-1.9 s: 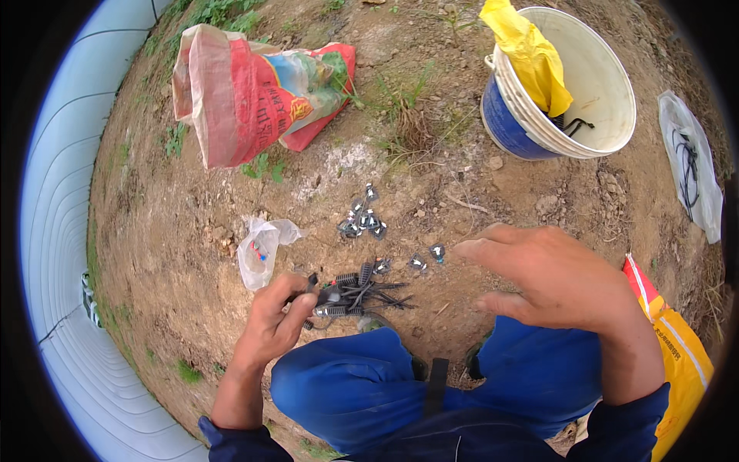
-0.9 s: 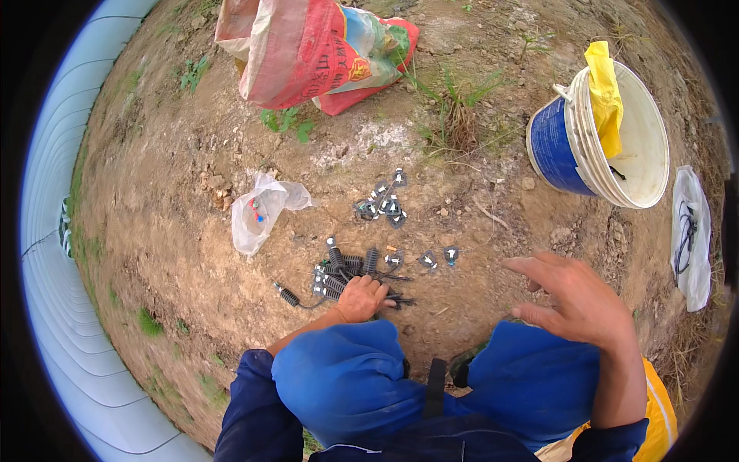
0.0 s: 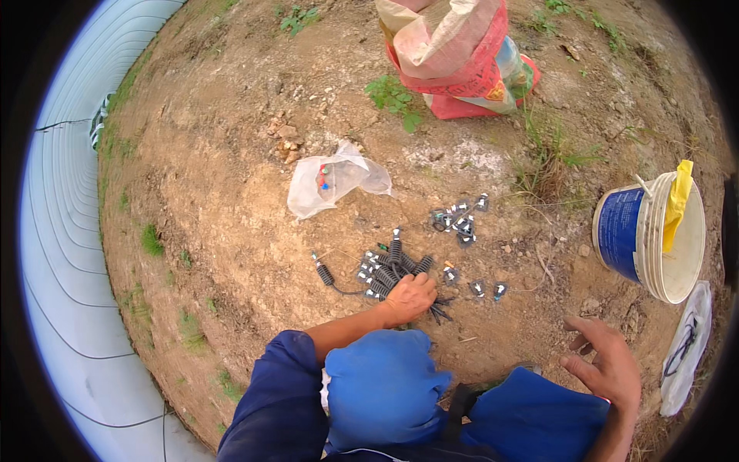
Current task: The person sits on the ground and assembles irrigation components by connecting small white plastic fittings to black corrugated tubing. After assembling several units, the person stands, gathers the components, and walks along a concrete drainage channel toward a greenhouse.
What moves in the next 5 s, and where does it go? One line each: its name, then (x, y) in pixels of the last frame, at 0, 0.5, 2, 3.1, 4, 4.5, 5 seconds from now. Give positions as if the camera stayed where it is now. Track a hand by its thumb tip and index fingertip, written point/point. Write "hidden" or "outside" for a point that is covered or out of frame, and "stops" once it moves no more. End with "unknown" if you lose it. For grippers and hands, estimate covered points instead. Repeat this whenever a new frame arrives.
bundle of black ribbed sprinkler assemblies: (395, 273) (359, 253) (702, 360) hidden hidden hidden hidden
orange-yellow sack with red corner: (636, 461) (636, 461) (636, 461) outside outside outside outside
left hand: (425, 300)/(428, 295) (343, 233)/(344, 241) unknown
right hand: (565, 365)/(573, 321) (559, 367)/(566, 326) (501, 340)/(515, 324) unknown

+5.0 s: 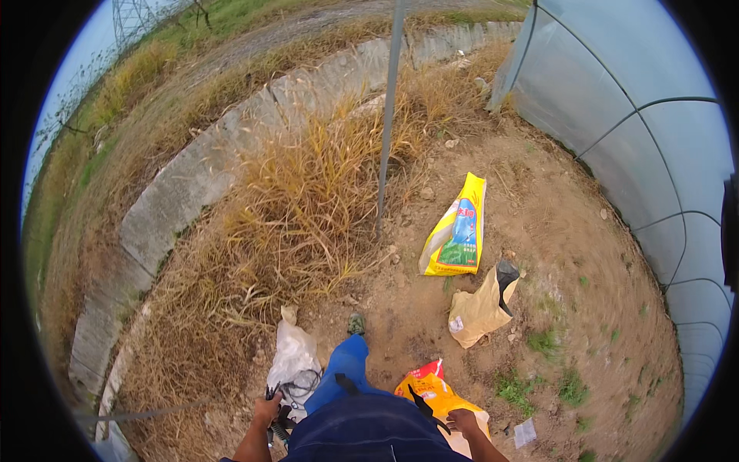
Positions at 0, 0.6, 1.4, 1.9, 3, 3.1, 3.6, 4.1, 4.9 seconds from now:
bundle of black ribbed sprinkler assemblies: (278, 418) (349, 238) (446, 98) (426, 69) (423, 16) (427, 12) outside outside outside
left hand: (281, 393)/(279, 406) (376, 226)/(368, 238) (437, 76)/(439, 85) (413, 52)/(416, 59) (418, 11)/(417, 14) (419, 5)/(419, 9) outside outside outside
right hand: (450, 414)/(448, 414) (450, 383)/(447, 387) (503, 245)/(500, 250) (507, 218)/(504, 225) (493, 89)/(493, 92) (493, 87)/(492, 89) (497, 69)/(497, 70) (495, 58)/(493, 58) (513, 38)/(513, 41)

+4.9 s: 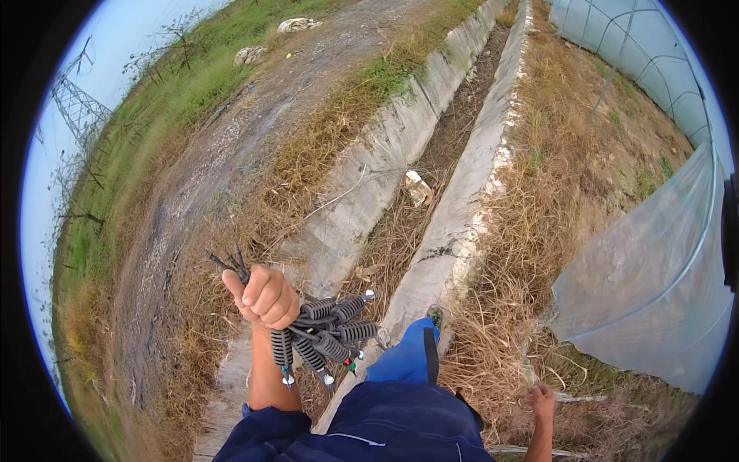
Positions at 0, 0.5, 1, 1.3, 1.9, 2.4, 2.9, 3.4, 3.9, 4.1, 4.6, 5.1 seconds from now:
bundle of black ribbed sprinkler assemblies: (312, 327) (444, 127) (437, 117) (413, 133) (387, 168) (451, 146) (493, 93) (491, 72) (498, 59) (491, 69) (477, 70) (502, 40)
single black ribbed sprinkler assembly: hidden (480, 136) (467, 137) (461, 143) (477, 129) (470, 111) (498, 73) (483, 60) (500, 51) (495, 63) hidden hidden
left hand: (220, 273)/(247, 305) (359, 69)/(384, 102) (362, 76)/(390, 98) (336, 103)/(365, 123) (353, 134)/(366, 161) (459, 119)/(461, 132) (502, 85)/(493, 87) (491, 66)/(488, 69) (499, 54)/(497, 56) (496, 65)/(493, 67) (478, 69)/(478, 72) (504, 39)/(502, 40)
right hand: (533, 391)/(532, 391) (503, 208)/(495, 197) (469, 145)/(467, 129) (460, 152)/(458, 135) (479, 125)/(471, 125) (469, 114)/(463, 108) (498, 67)/(493, 64) (537, 111)/(537, 114) (568, 185)/(568, 191) (567, 155)/(567, 160) (567, 102)/(567, 105) (563, 80)/(563, 82)

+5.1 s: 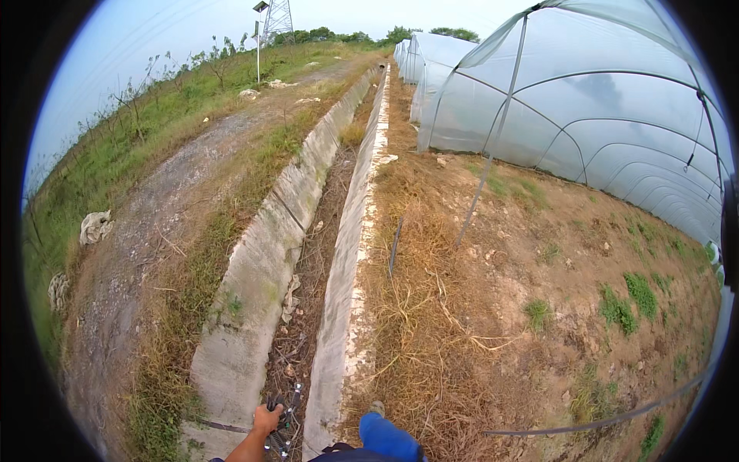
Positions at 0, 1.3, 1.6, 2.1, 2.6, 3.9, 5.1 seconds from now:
bundle of black ribbed sprinkler assemblies: (278, 425) (324, 195) (327, 191) (351, 137) (349, 137) (370, 104) (380, 57)
left hand: (283, 407)/(280, 416) (321, 185)/(320, 191) (328, 183)/(323, 189) (351, 134)/(350, 136) (348, 135)/(348, 137) (369, 103)/(367, 104) (377, 53)/(378, 54)
right hand: outside (434, 207)/(434, 210) (426, 187)/(426, 188) (417, 164)/(417, 165) (417, 128)/(418, 131) (407, 105)/(407, 106) (406, 94)/(406, 95)

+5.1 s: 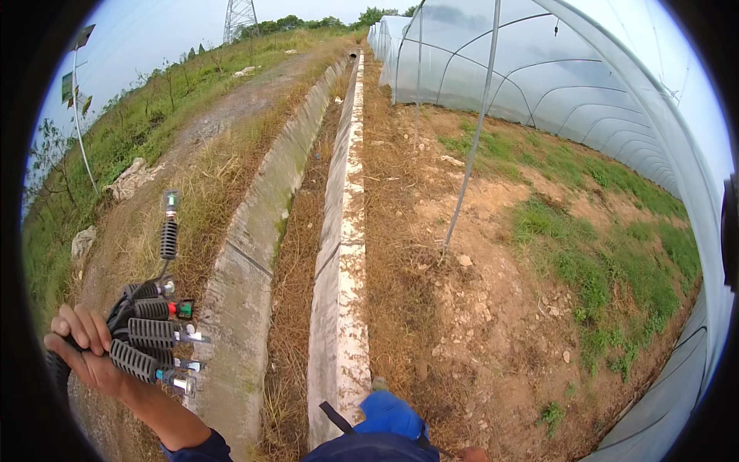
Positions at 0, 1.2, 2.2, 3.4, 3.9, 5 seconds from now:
bundle of black ribbed sprinkler assemblies: (139, 335) (345, 99) (345, 86) (341, 82) hidden (349, 68)
single black ribbed sprinkler assembly: hidden (332, 94) (346, 83) hidden hidden hidden
left hand: (58, 339)/(76, 331) (340, 93)/(339, 99) (349, 84)/(347, 85) (342, 82)/(341, 82) (346, 75)/(345, 76) (350, 68)/(348, 68)
right hand: (457, 447)/(456, 451) (410, 217)/(410, 221) (391, 129)/(393, 132) (386, 86)/(387, 88) (388, 81)/(388, 82) (382, 68)/(384, 70)

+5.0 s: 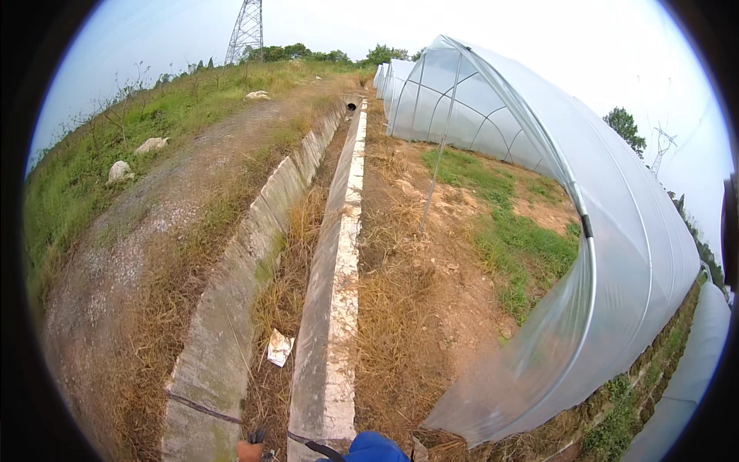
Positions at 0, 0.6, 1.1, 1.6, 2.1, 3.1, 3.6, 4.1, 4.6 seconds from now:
bundle of black ribbed sprinkler assemblies: (259, 445) (279, 310) (301, 232) (314, 193) (330, 163) (344, 133) (346, 121) (347, 117) (348, 109)
left hand: (261, 443)/(255, 449) (279, 321)/(271, 331) (306, 228)/(300, 231) (317, 188)/(312, 192) (328, 160)/(327, 161) (342, 131)/(341, 132) (344, 120)/(342, 121) (348, 116)/(346, 117) (349, 109)/(348, 109)
right hand: outside (439, 324)/(443, 326) (421, 280)/(422, 284) (410, 209)/(411, 212) (403, 185)/(403, 186) (390, 142)/(391, 144) (385, 130)/(386, 131) (385, 123)/(386, 125) (382, 113)/(382, 115)

